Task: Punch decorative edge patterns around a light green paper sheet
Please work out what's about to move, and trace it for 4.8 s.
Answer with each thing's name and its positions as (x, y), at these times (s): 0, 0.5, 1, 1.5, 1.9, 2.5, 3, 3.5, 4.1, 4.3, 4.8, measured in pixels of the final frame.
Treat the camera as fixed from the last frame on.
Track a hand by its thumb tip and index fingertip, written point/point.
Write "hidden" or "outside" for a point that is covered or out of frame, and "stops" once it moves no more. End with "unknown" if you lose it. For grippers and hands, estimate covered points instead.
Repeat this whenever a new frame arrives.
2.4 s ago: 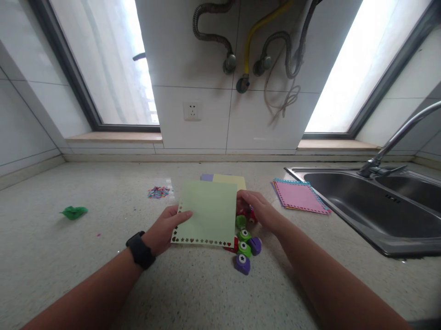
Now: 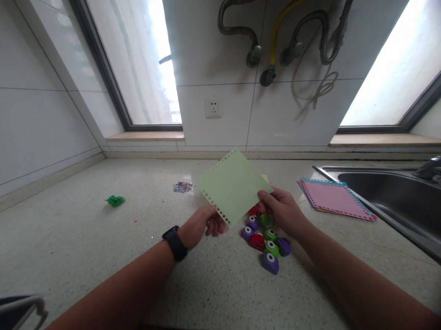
light green paper sheet: (234, 188) (227, 187) (218, 181) (208, 177) (204, 175) (209, 178) (212, 180) (209, 180) (212, 183) stops
purple craft punch: hidden hidden hidden (226, 209) (226, 209) (240, 210) (258, 193) (268, 186) (256, 195) stops
left hand: (217, 205)/(225, 228) (224, 210)/(215, 234) (220, 203)/(209, 224) (214, 198)/(206, 220) (211, 196)/(205, 218) (216, 199)/(208, 221) (219, 202)/(212, 224) (222, 205)/(221, 222) stops
right hand: (259, 191)/(262, 207) (264, 189)/(262, 195) (255, 220)/(252, 217) (249, 231)/(243, 224) (234, 216)/(223, 207) (240, 214)/(239, 209) (256, 193)/(253, 187) (263, 195)/(267, 180) (250, 205)/(256, 192) stops

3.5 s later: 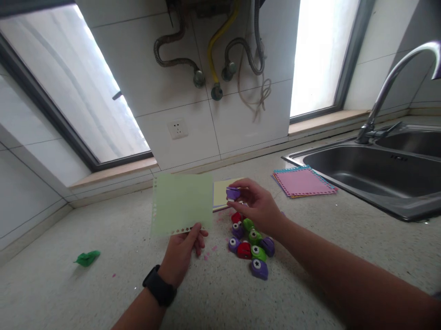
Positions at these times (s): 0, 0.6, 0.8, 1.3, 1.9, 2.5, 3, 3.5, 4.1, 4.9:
light green paper sheet: (183, 203) (186, 205) (186, 205) (186, 206) (191, 205) (195, 206) (190, 203) stops
purple craft punch: (233, 194) (225, 206) (225, 208) (226, 207) (222, 211) (218, 223) (213, 229) stops
left hand: (200, 224)/(204, 242) (203, 226)/(207, 242) (203, 226)/(207, 243) (203, 226)/(208, 243) (204, 228)/(208, 244) (207, 231)/(202, 258) (205, 229)/(211, 247) (204, 229)/(205, 253) (205, 229)/(199, 256) (204, 228)/(198, 256)
right hand: (230, 204)/(231, 188) (221, 218)/(226, 203) (221, 220)/(225, 205) (220, 219)/(226, 204) (219, 219)/(221, 212) (214, 223)/(216, 229) (209, 229)/(213, 236) stops

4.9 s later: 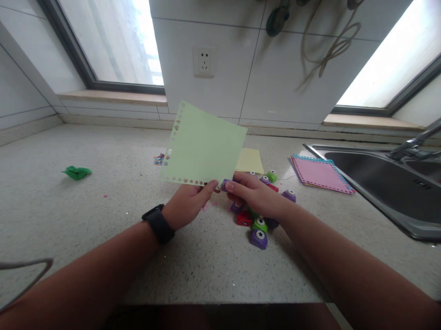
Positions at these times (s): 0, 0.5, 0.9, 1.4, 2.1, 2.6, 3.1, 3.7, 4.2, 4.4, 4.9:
light green paper sheet: (205, 148) (204, 147) (203, 149) (199, 153) (200, 156) (219, 159) (224, 162) (221, 163) (230, 156) (229, 155) (218, 153)
purple craft punch: (227, 185) (226, 185) (226, 185) (230, 186) (242, 171) hidden hidden hidden (233, 189) stops
left hand: (216, 181)/(202, 205) (217, 181)/(202, 205) (217, 181)/(203, 206) (221, 187)/(210, 209) (215, 186)/(205, 207) (213, 191)/(221, 201) (209, 194)/(218, 203) (208, 193)/(216, 202) (194, 166)/(221, 187) (198, 168)/(219, 188) (211, 175)/(205, 189)
right hand: (224, 184)/(226, 191) (224, 184)/(223, 191) (225, 184)/(223, 189) (225, 185)/(224, 191) (241, 169)/(240, 178) (233, 187)/(231, 185) (234, 189)/(227, 184) (250, 162)/(246, 170) (255, 159)/(251, 162) (255, 159)/(251, 162) (265, 153)/(257, 157)

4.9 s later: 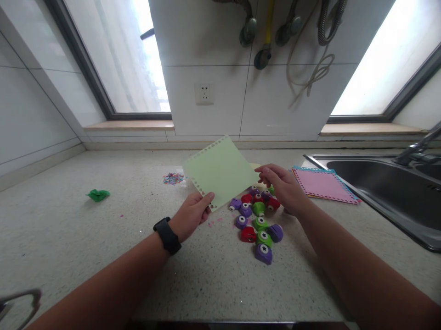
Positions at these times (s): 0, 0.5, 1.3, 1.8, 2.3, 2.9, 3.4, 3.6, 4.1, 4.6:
light green paper sheet: (220, 172) (216, 173) (217, 174) (207, 170) stops
purple craft punch: (245, 210) (245, 210) (245, 209) (256, 178) (263, 169) (258, 177) (258, 178) (259, 179) (254, 182) (250, 185)
left hand: (214, 193)/(210, 206) (215, 193)/(212, 201) (215, 194)/(212, 202) (214, 192)/(211, 201) (218, 196)/(213, 214) stops
right hand: (262, 170)/(255, 173) (261, 190)/(262, 194) (246, 215)/(244, 209) (260, 177)/(263, 174) (269, 174)/(271, 162) (263, 183)/(262, 171) (259, 186)/(258, 170) (257, 188)/(260, 173) (252, 193)/(255, 176) (249, 197)/(250, 180)

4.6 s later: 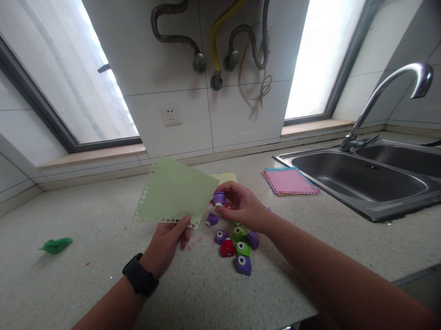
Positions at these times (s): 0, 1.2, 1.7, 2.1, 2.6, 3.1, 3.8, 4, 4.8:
light green paper sheet: (176, 192) (185, 199) (179, 197) (179, 197) (178, 197) (177, 197) (173, 199) (172, 201) (174, 197)
purple craft punch: (218, 199) (210, 209) (204, 219) (205, 220) (204, 221) (204, 221) (204, 220) (204, 221) (217, 203)
left hand: (189, 218)/(189, 236) (194, 222)/(189, 245) (192, 221)/(187, 246) (193, 221)/(188, 245) (193, 220)/(185, 246) (194, 220)/(185, 246) (194, 222)/(183, 252) (195, 222)/(184, 253) (192, 218)/(192, 247)
right hand: (216, 212)/(217, 194) (206, 210)/(213, 219) (198, 218)/(203, 226) (196, 221)/(203, 228) (197, 221)/(203, 228) (196, 221)/(201, 228) (196, 220)/(202, 226) (195, 221)/(202, 227) (210, 206)/(213, 208)

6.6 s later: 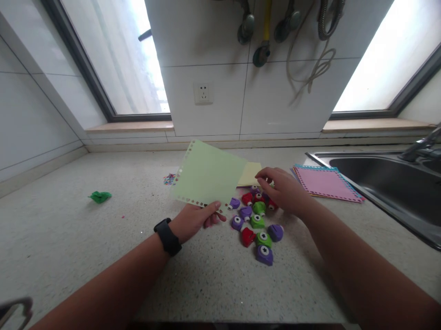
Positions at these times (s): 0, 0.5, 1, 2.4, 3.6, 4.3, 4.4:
light green paper sheet: (209, 176) (206, 176) (206, 176) (198, 182) (205, 181) stops
green craft punch: (259, 208) (259, 208) (258, 208) (246, 183) (232, 200) (228, 203) (227, 202)
right hand: (260, 180)/(257, 180) (255, 199)/(250, 196) (263, 215)/(257, 204) (248, 194)/(255, 181) (233, 201)/(235, 207) (227, 202)/(234, 209) (227, 203)/(234, 210)

